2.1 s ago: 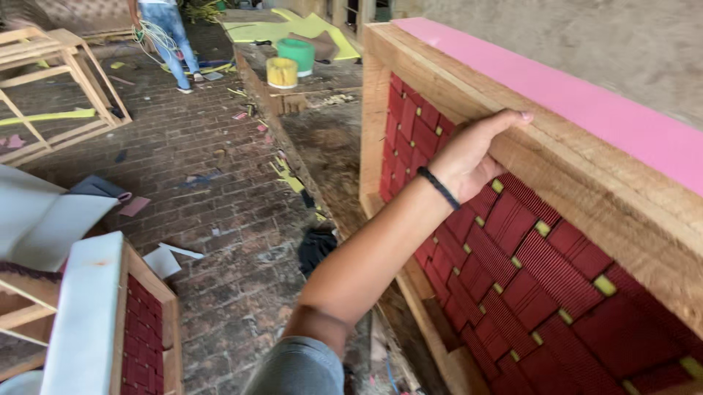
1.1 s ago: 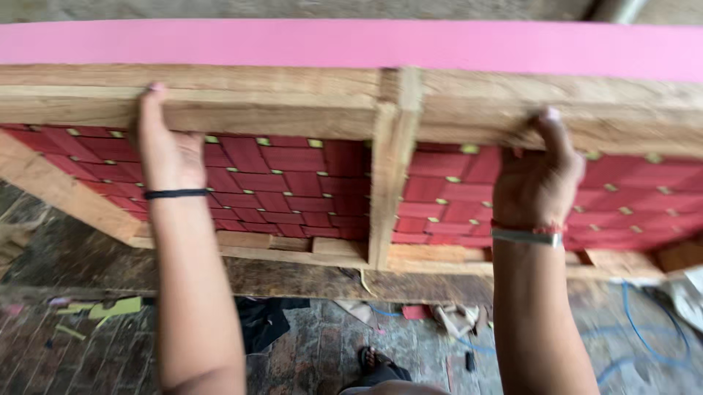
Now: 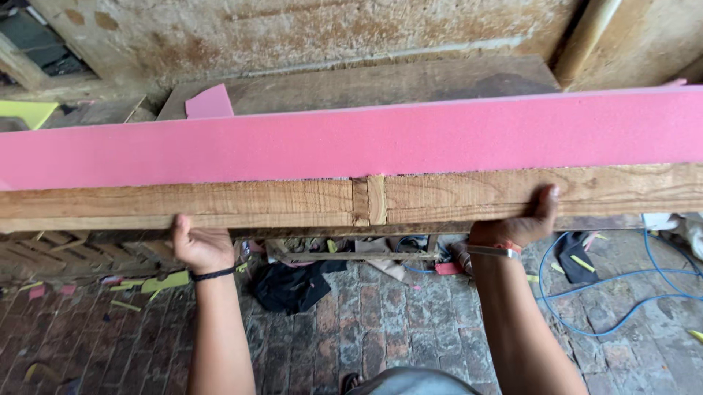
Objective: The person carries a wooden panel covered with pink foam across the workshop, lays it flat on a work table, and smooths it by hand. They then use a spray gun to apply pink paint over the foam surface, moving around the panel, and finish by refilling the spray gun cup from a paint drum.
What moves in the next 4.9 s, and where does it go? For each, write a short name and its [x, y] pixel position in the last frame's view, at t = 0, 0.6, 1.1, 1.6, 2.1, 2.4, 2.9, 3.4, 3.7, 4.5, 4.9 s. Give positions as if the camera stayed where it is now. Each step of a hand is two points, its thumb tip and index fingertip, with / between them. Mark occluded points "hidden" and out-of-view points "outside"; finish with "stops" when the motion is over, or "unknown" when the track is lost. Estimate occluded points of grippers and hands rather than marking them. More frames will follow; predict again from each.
wooden panel covered with pink foam: [371, 159] [346, 176] [339, 204] [354, 183] [353, 185] [349, 187] [380, 192] stops
left hand: [178, 216]/[181, 189] [235, 255]/[237, 248] [243, 273]/[207, 269] [312, 269]/[297, 221] [314, 263]/[304, 216] [312, 266]/[300, 217] [310, 271]/[291, 217] [379, 282]/[355, 243] [454, 264]/[434, 230] [549, 198]/[530, 168] [524, 179]/[506, 149]
right hand: [559, 189]/[546, 173] [454, 241]/[432, 237] [465, 273]/[490, 275] [385, 273]/[393, 214] [397, 266]/[400, 205] [393, 267]/[397, 208] [391, 269]/[393, 218] [499, 241]/[513, 218] [493, 247]/[506, 221] [602, 215]/[603, 218] [584, 181]/[588, 167]

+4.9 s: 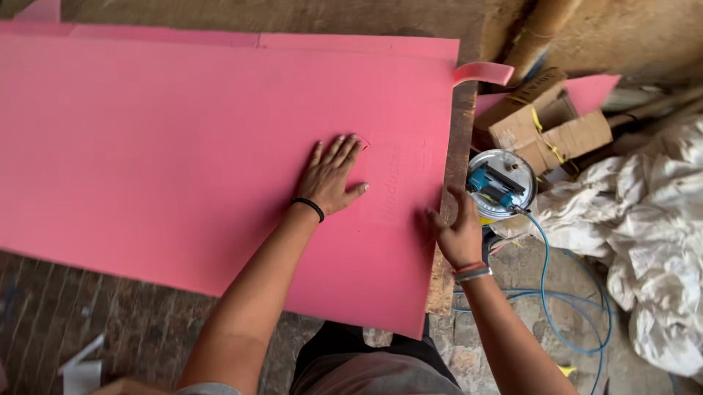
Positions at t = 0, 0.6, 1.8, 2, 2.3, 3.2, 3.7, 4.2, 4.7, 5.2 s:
narrow pink foam strip: [483, 72] [483, 72] [453, 95] [499, 100] [573, 199] [578, 267] [578, 267] [578, 267] hidden hidden
left hand: [364, 184]/[354, 137] [354, 162]/[342, 136] [339, 161]/[336, 138] [341, 167]/[338, 144] [343, 170]/[339, 146] [346, 164]/[338, 140] [371, 208]/[349, 172] [257, 313]/[239, 297] [107, 366]/[131, 341] [16, 358]/[54, 338]
right hand: [429, 209]/[449, 187] [377, 149]/[385, 117] [439, 82]/[441, 84] [500, 96]/[487, 105] [552, 158]/[505, 158] [420, 242]/[421, 233] [502, 264]/[529, 232] [381, 283]/[387, 270] [166, 318]/[159, 287] [46, 240]/[48, 198]

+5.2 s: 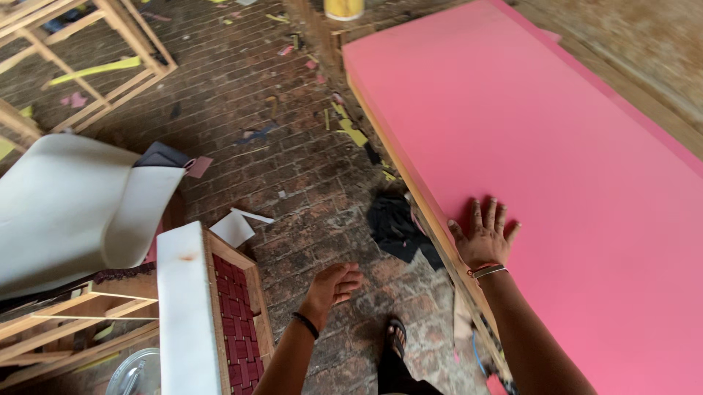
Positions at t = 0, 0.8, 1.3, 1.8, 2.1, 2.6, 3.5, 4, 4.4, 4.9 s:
wooden panel covered with pink foam: [560, 192] [560, 192] [560, 192] [560, 192] [560, 192] [499, 285] [459, 245] [631, 344] stops
left hand: [344, 264]/[355, 266] [289, 159]/[301, 163] [313, 105]/[326, 115] [342, 80]/[350, 90] [390, 94]/[402, 94] [384, 112]/[409, 105] [379, 103]/[398, 94] [353, 117]/[378, 97] [348, 168]/[386, 151] [388, 283]/[440, 286]
right hand: [447, 218]/[476, 193] [385, 111]/[400, 90] [404, 71]/[427, 61] [402, 56]/[434, 48] [415, 50]/[441, 56] [392, 85]/[415, 89] [351, 130]/[370, 141] [310, 143]/[327, 158] [281, 187]/[296, 202] [272, 276]/[284, 290]

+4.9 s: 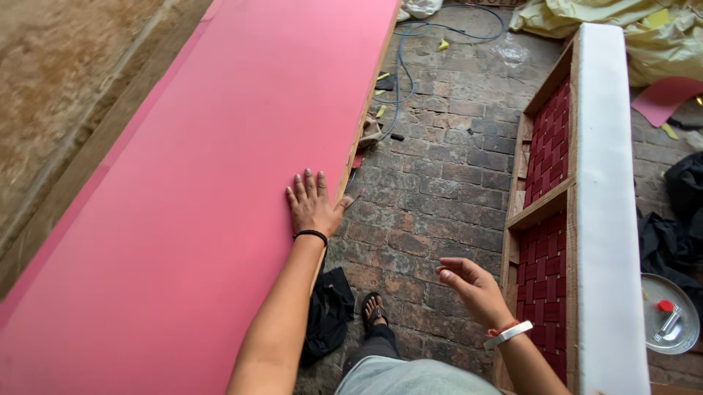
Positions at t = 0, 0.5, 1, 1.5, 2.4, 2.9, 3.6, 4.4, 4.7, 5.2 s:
left hand: [350, 197]/[318, 168] [363, 142]/[333, 116] [386, 78]/[361, 52] [383, 13]/outside outside/[361, 7] [345, 1]/[321, 3] [364, 38]/[351, 49] [391, 194]/[380, 205] [377, 259]/[367, 266] outside/[295, 389]
right hand: [441, 270]/[436, 257] [448, 206]/[443, 201] [463, 98]/[455, 100] [437, 47]/[430, 53] outside outside outside/[353, 3] [295, 147]/[254, 135] [274, 205]/[234, 202] [214, 309]/[169, 304]

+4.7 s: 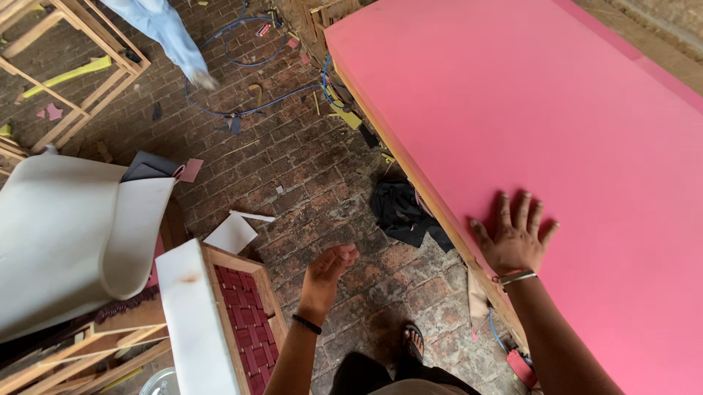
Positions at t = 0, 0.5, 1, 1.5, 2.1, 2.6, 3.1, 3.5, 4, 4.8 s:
metal spray gun with cup: hidden hidden outside outside [409, 12] [408, 2] outside outside [335, 5] outside
left hand: [343, 254]/[351, 247] [319, 144]/[331, 148] [325, 78]/[335, 86] [364, 36]/[367, 41] [396, 62]/[393, 63] [424, 29]/[412, 7] outside outside [352, 14]/[389, 5] [499, 384]/[549, 389]
right hand: [471, 220]/[505, 191] [417, 127]/[448, 104] [407, 63]/[437, 47] [394, 34]/[422, 20] [395, 60]/[420, 47] [392, 60]/[419, 51] [394, 57]/[420, 47] [398, 64]/[422, 53] [306, 71]/[338, 80] outside

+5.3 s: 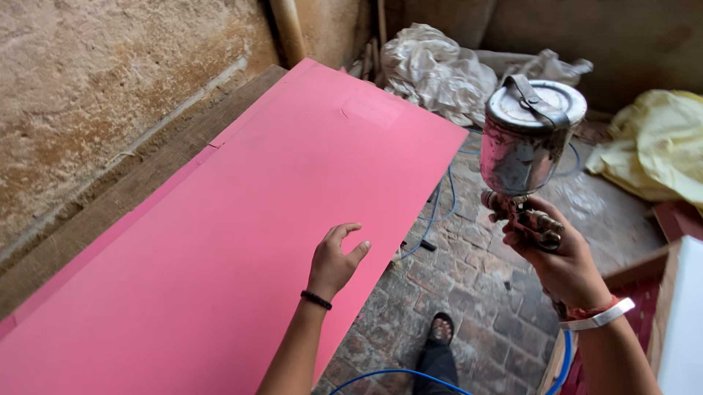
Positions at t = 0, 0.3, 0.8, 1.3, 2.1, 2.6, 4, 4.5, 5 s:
metal spray gun with cup: [525, 176] [482, 80] [387, 44] [340, 53] [327, 63] [328, 64] [332, 57] [338, 73] [340, 76]
left hand: [366, 242]/[356, 225] [365, 179]/[339, 158] [347, 147]/[333, 119] [335, 161]/[324, 151] [333, 162]/[322, 151] [334, 156]/[328, 140] [335, 154]/[325, 133] [348, 159]/[328, 125] [348, 157]/[329, 124]
right hand: [512, 238]/[517, 199] [477, 143]/[465, 122] [400, 101]/[392, 88] [360, 105]/[349, 102] [348, 107]/[337, 100] [356, 102]/[347, 100] [354, 94]/[346, 90] [356, 111]/[347, 105] [356, 114]/[347, 109]

